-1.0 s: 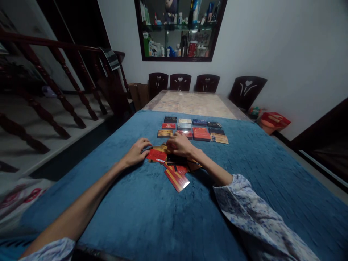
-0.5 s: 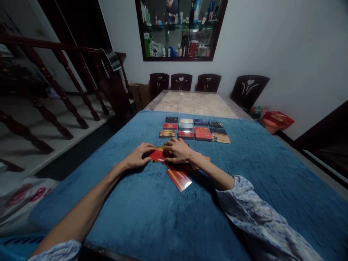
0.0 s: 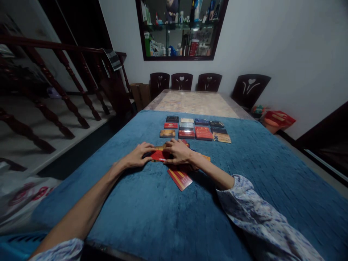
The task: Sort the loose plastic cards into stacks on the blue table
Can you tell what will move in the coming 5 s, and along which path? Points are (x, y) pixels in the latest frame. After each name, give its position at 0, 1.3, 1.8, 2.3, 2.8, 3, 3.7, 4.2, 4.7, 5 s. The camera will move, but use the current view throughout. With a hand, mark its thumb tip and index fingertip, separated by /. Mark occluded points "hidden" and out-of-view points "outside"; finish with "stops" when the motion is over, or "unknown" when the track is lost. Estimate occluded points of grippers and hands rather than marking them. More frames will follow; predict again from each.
red plastic card with gold emblem: (158, 155) (158, 149) (159, 147) (159, 145) (159, 145) stops
left hand: (153, 158)/(157, 153) (150, 150)/(154, 151) (152, 149)/(156, 144) (151, 149)/(153, 140) (151, 148)/(153, 141) (151, 149)/(153, 140) (151, 150)/(153, 138) (152, 149)/(155, 140) (153, 150)/(157, 141) (154, 149)/(158, 141)
right hand: (163, 164)/(164, 154) (166, 148)/(168, 151) (169, 147)/(164, 142) (169, 148)/(165, 141) (170, 149)/(164, 140) (170, 148)/(164, 139) (169, 148)/(164, 136) (169, 149)/(165, 139) (169, 151)/(168, 142) (169, 150)/(169, 142)

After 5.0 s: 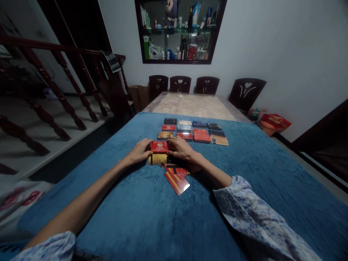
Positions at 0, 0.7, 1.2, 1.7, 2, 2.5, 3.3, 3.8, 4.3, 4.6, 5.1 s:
red plastic card with gold emblem: (159, 146) (163, 141) (166, 134) (167, 128) (167, 125) (168, 126) stops
left hand: (152, 152)/(156, 144) (155, 147)/(159, 140) (157, 140)/(161, 134) (160, 133)/(163, 129) (161, 130)/(163, 128) (162, 130)/(164, 127) (162, 131)/(164, 131) (162, 132)/(164, 130) (160, 131)/(161, 131) (154, 132)/(157, 131) (149, 137)/(152, 135)
right hand: (167, 153)/(166, 145) (171, 147)/(172, 143) (174, 140)/(174, 138) (175, 133)/(174, 131) (175, 130)/(174, 129) (175, 130)/(175, 127) (176, 130)/(175, 129) (176, 131)/(175, 129) (172, 130)/(175, 128) (171, 129)/(172, 126) (171, 131)/(169, 131)

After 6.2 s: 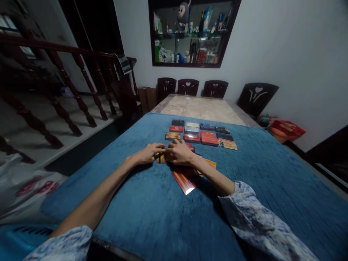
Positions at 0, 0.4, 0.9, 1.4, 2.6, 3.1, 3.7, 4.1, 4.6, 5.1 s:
gold plastic card with black stripe: (164, 156) (162, 157) (160, 157) (159, 156) (159, 149) (160, 149) stops
left hand: (151, 156)/(166, 152) (155, 158)/(163, 158) (151, 160)/(158, 157) (152, 160)/(154, 157) (150, 150)/(154, 151) (152, 150)/(157, 145) stops
right hand: (167, 160)/(166, 154) (166, 159)/(165, 156) (162, 167)/(164, 158) (165, 162)/(165, 158) (168, 148)/(165, 148) (170, 150)/(166, 145) (170, 152)/(167, 146) (167, 153)/(167, 145) (169, 152)/(169, 148) (170, 153)/(170, 149)

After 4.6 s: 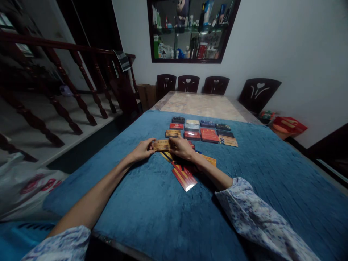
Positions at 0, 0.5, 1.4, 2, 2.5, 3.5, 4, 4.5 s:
gold plastic card with black stripe: (162, 146) (163, 145) (169, 139) (173, 133) stops
left hand: (154, 151)/(158, 142) (155, 151)/(158, 144) (161, 145)/(165, 140) (165, 139)/(168, 134) (166, 137)/(169, 131) (166, 136)/(167, 135) (165, 136)/(166, 136) (163, 136)/(166, 132)
right hand: (170, 149)/(169, 145) (171, 150)/(170, 146) (178, 145)/(177, 142) (181, 138)/(180, 136) (181, 136)/(180, 134) (181, 137)/(180, 135) (181, 137)/(179, 135) (180, 136)/(180, 133)

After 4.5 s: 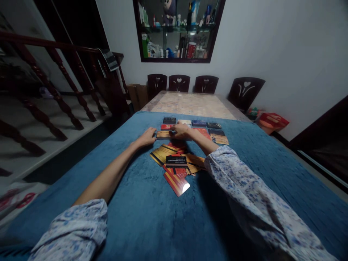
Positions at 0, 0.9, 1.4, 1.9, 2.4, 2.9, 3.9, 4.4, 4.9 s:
black plastic card with white text: (176, 161) (176, 161) (176, 161) (175, 161) (175, 161) (176, 161) (176, 152) (176, 149) (176, 148)
left hand: (155, 139)/(157, 135) (161, 148)/(167, 142) (165, 157)/(170, 154) (167, 166)/(171, 161) (166, 164)/(172, 159) (167, 164)/(172, 161) (167, 154)/(172, 152) (166, 151)/(173, 146) (165, 151)/(172, 144)
right hand: (172, 137)/(172, 134) (183, 143)/(179, 140) (184, 156)/(181, 153) (184, 168)/(180, 158) (183, 167)/(179, 158) (184, 164)/(183, 164) (183, 152)/(183, 153) (184, 150)/(181, 147) (187, 151)/(180, 143)

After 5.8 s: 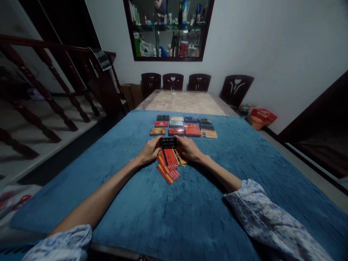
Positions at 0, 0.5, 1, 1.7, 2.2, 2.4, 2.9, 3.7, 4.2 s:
black plastic card with white text: (169, 142) (168, 143) (168, 144) (170, 144) (170, 140) (168, 138) (167, 133) (165, 125) (164, 121)
left hand: (159, 148)/(163, 137) (159, 149)/(162, 136) (159, 150)/(163, 139) (160, 149)/(165, 141) (160, 145)/(165, 136) (159, 142)/(165, 135) (158, 137)/(162, 132) (158, 129)/(160, 124) (158, 126)/(160, 121)
right hand: (178, 147)/(173, 137) (176, 149)/(172, 137) (177, 150)/(172, 140) (177, 150)/(173, 140) (176, 146)/(173, 137) (175, 144)/(172, 136) (174, 138)/(171, 131) (172, 130)/(170, 124) (170, 126)/(169, 121)

